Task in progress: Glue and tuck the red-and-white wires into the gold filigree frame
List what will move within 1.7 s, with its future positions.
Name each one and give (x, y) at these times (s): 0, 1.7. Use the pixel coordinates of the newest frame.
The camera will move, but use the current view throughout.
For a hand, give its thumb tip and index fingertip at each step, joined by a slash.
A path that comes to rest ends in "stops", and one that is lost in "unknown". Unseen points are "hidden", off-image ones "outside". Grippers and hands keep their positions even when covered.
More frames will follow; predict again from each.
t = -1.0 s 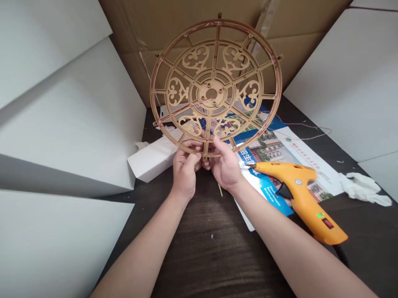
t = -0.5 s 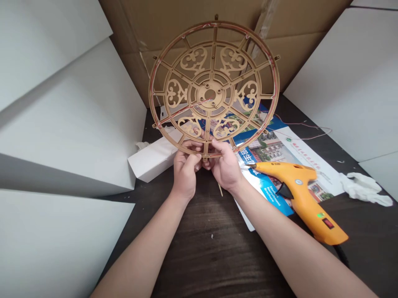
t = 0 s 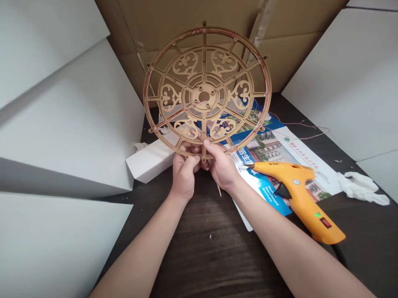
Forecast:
right hand: (204, 139)/(196, 147) (214, 132)/(190, 138)

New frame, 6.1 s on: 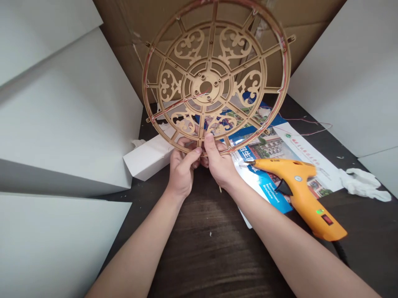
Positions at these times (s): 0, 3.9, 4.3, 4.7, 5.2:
round gold filigree frame with red-and-white wires: (208, 84) (212, 92) (205, 84) (197, 82) (218, 92)
left hand: (203, 148)/(196, 145) (195, 142)/(194, 142) (191, 140)/(190, 141) (181, 137)/(186, 137) (174, 135)/(193, 145)

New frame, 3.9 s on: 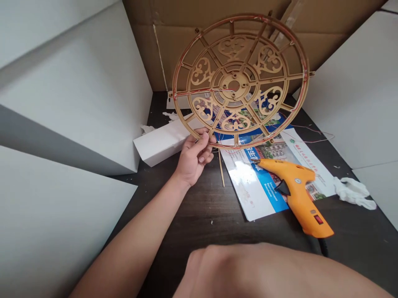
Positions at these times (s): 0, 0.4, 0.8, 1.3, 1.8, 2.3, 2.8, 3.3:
round gold filigree frame with red-and-white wires: (235, 84) (230, 75) (222, 72) (241, 85) (236, 101) (241, 107) (241, 112) (245, 109)
left hand: (209, 132)/(208, 133) (206, 130)/(204, 131) (198, 126)/(200, 127) (191, 123)/(207, 135) (203, 130)/(204, 124) (189, 125)/(204, 122) (196, 129)/(204, 125) unknown

